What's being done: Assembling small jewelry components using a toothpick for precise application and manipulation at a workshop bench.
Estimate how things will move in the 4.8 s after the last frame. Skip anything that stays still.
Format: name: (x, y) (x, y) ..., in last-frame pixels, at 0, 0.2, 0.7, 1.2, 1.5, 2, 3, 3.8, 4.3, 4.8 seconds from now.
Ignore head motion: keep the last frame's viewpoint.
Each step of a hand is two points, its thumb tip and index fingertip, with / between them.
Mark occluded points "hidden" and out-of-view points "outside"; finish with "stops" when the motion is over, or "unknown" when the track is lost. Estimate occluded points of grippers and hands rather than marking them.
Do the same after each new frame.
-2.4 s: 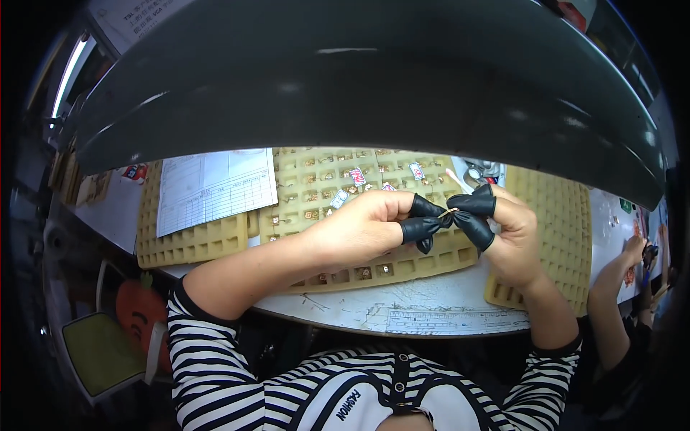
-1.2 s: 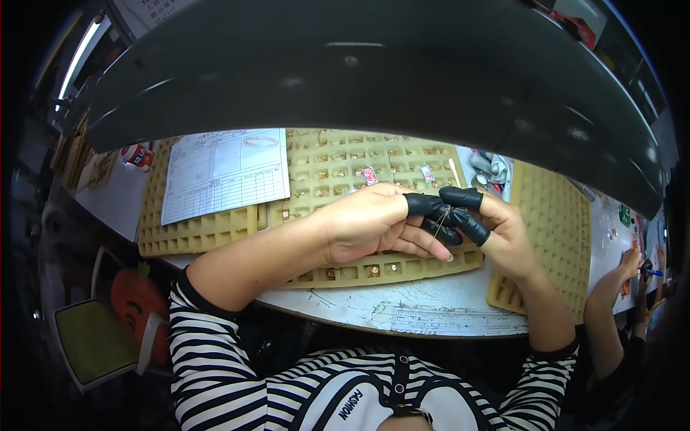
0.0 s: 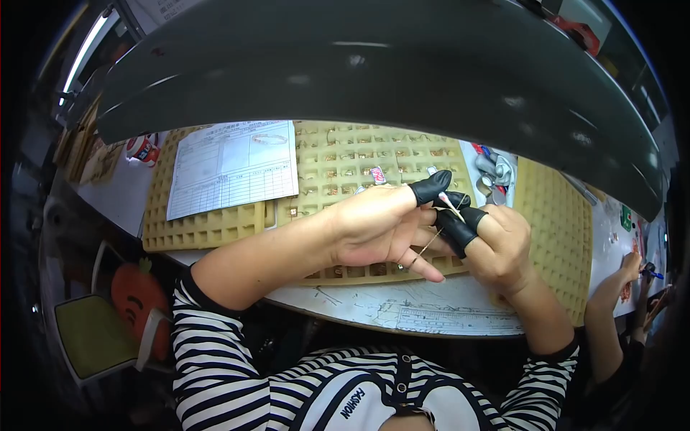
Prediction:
pink-tipped cotton swab: (453, 208) (483, 186) (494, 171) (499, 174) (498, 174) (478, 190) (457, 222) (471, 205) (457, 201) (464, 199)
thin gold chain: (425, 247) (437, 240) (463, 215) (464, 216) (464, 216) (449, 219) (446, 224) (450, 225) stops
left hand: (441, 181)/(466, 209) (443, 195)/(463, 226) (441, 229)/(455, 239) (441, 233)/(451, 236) (442, 231)/(449, 238) (437, 219)/(446, 220) (434, 226)/(447, 226) (435, 231)/(449, 230) (437, 237)/(444, 233) (436, 237)/(443, 234)
right hand: (465, 243)/(466, 234) (477, 223)/(477, 208) (484, 206)/(485, 193) (487, 208)/(489, 196) (487, 208)/(489, 196) (487, 223)/(478, 199) (478, 232)/(477, 225) (485, 225)/(475, 201) (463, 241)/(456, 227) (469, 237)/(463, 226)

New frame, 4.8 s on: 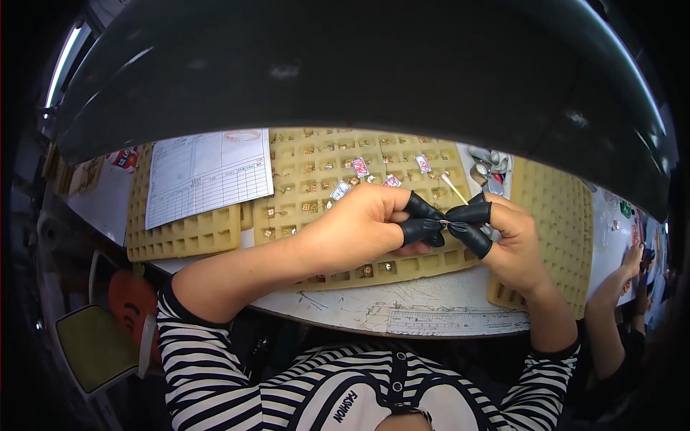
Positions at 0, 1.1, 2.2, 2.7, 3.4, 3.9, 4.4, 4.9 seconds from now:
pink-tipped cotton swab: (455, 190) (450, 219) (460, 185) (461, 186) (465, 184) (466, 178) (475, 192) (454, 211)
left hand: (425, 233)/(433, 228) (422, 227)/(438, 223) (425, 230)/(434, 226) (425, 236)/(432, 229) (432, 235)/(436, 222) (433, 231)/(442, 233) (430, 215)/(437, 218) (428, 211)/(437, 214)
right hand: (461, 232)/(455, 220) (482, 225)/(469, 213) (460, 230)/(455, 217) (461, 230)/(456, 218) (463, 232)/(457, 217) (463, 229)/(456, 215) (480, 219)/(474, 172) (483, 217)/(470, 203)

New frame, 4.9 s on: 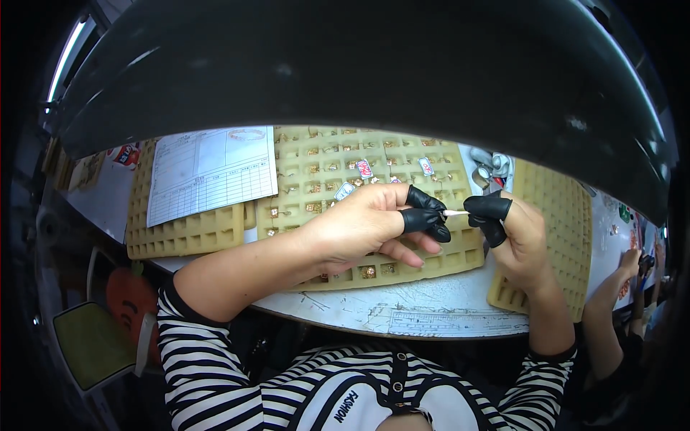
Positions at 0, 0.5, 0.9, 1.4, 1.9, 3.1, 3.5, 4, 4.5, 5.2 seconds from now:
pink-tipped cotton swab: (457, 213) (453, 218) (451, 180) (441, 190) (480, 163) (451, 168) (499, 139) (528, 145) stops
thin gold chain: (442, 215) (440, 220) (435, 227) (435, 231) (469, 194) (442, 203) (490, 189) (497, 202) (506, 196) (500, 197)
left hand: (432, 213)/(440, 216) (428, 215)/(440, 220) (433, 205)/(446, 219) (428, 199)/(444, 222) (417, 202)/(428, 199) (387, 228)/(400, 219) (471, 205)/(481, 197) (491, 201)/(498, 209) (509, 199)/(495, 203) (494, 201)/(496, 200)
right hand: (485, 219)/(473, 205) (490, 225)/(470, 207) (464, 228)/(444, 207) (455, 233)/(441, 217) (481, 198)/(472, 187) (461, 209)/(457, 200) (504, 186)/(494, 174) (535, 185)/(524, 176) (534, 186)/(524, 177) (536, 181)/(526, 173)

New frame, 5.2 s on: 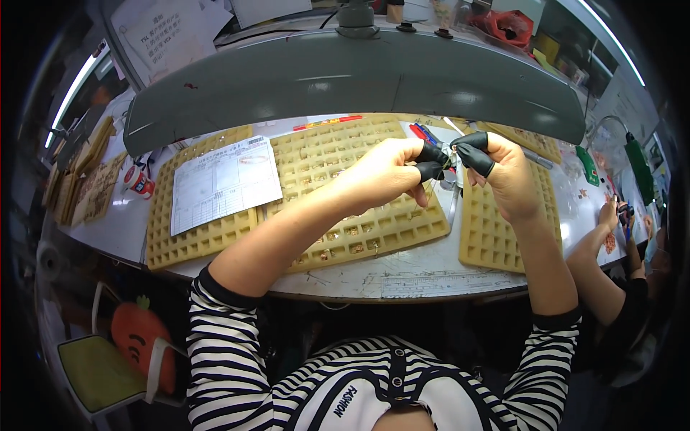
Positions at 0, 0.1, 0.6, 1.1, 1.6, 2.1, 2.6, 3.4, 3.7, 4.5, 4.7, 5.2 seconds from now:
pink-tipped cotton swab: (454, 127) (455, 127) (461, 129) (479, 129) (547, 148) hidden hidden (576, 199) (564, 206) hidden hidden hidden
thin gold chain: (442, 170) (443, 175) (449, 185) (455, 190) (505, 188) hidden hidden (548, 218) (547, 218) hidden hidden hidden
left hand: (437, 173)/(441, 175) (435, 180)/(444, 180) (439, 202)/(452, 200) (446, 214)/(449, 218) (455, 213)/(461, 217) (500, 232)/(503, 234) (548, 199)/(546, 196) (547, 201)/(547, 203) (549, 209)/(548, 207) (500, 236)/(503, 227) (467, 253)/(483, 243) (439, 267)/(453, 253)
right hand: (465, 152)/(458, 149) (462, 152)/(454, 148) (466, 153)/(459, 150) (490, 153)/(480, 151) (550, 183)/(546, 165) (590, 204)/(586, 194) (593, 223)/(593, 216) (571, 222)/(573, 218) (559, 232)/(560, 225) (564, 256)/(565, 250) (574, 274)/(574, 270) (567, 273)/(566, 274)

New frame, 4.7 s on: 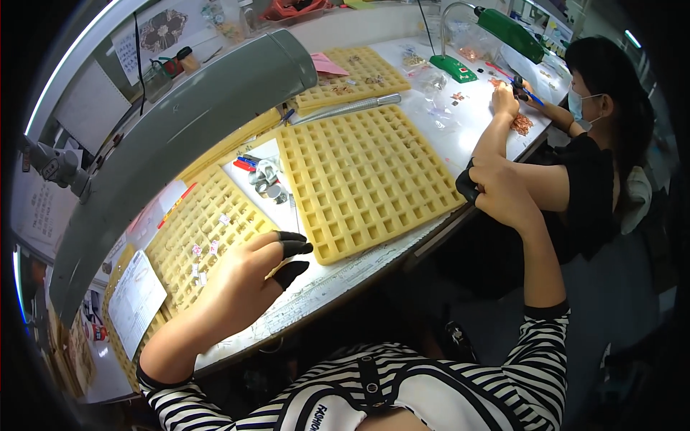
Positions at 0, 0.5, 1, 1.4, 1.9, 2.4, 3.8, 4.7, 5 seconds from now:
pink-tipped cotton swab: hidden hidden (422, 146) (422, 153) (421, 162) (422, 168) (239, 204) (230, 225) (227, 248)
yellow grid tray with jewelry and tags: (211, 239) (211, 239) (211, 239) (211, 239) (211, 239) (211, 239) (211, 239) (206, 277) (184, 278)
left hand: (296, 269)/(307, 250) (276, 297)/(281, 278) (273, 303)/(275, 284) (267, 303)/(269, 284) (263, 304)/(264, 285) (262, 309)/(264, 291) (208, 246)/(202, 240) (236, 307)/(235, 299) (198, 267)/(194, 265)
right hand: (481, 191)/(479, 187) (475, 193)/(474, 194) (445, 169)/(442, 165) (438, 165)/(433, 161) (449, 183)/(446, 177) (446, 191)/(443, 185) (273, 210)/(268, 210) (262, 227)/(257, 227) (257, 249)/(250, 247)

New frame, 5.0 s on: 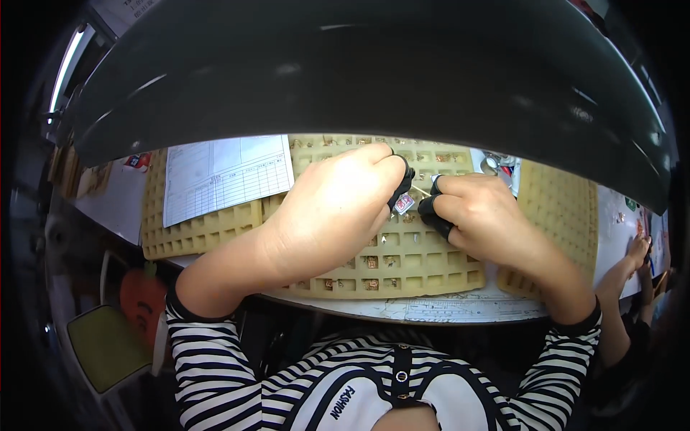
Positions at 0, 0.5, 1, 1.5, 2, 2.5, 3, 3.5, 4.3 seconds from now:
pink-tipped cotton swab: (420, 191) (417, 190) (414, 190) (400, 192) (449, 168) (439, 170) (433, 170) (444, 164) (443, 165)
left hand: (384, 194)/(383, 188) (404, 181)/(411, 172) (399, 165)/(399, 154) (393, 143)/(392, 136) (406, 202)/(425, 187) (398, 182)/(413, 169) (400, 183)/(416, 169) (403, 216)/(421, 218) (399, 216)/(416, 227)
right hand: (456, 221)/(453, 216) (429, 226)/(431, 220) (446, 224)/(446, 218) (438, 222)/(433, 213) (458, 207)/(460, 198) (457, 207)/(462, 203) (447, 207)/(452, 203) (451, 207)/(442, 194) (454, 208)/(442, 193)

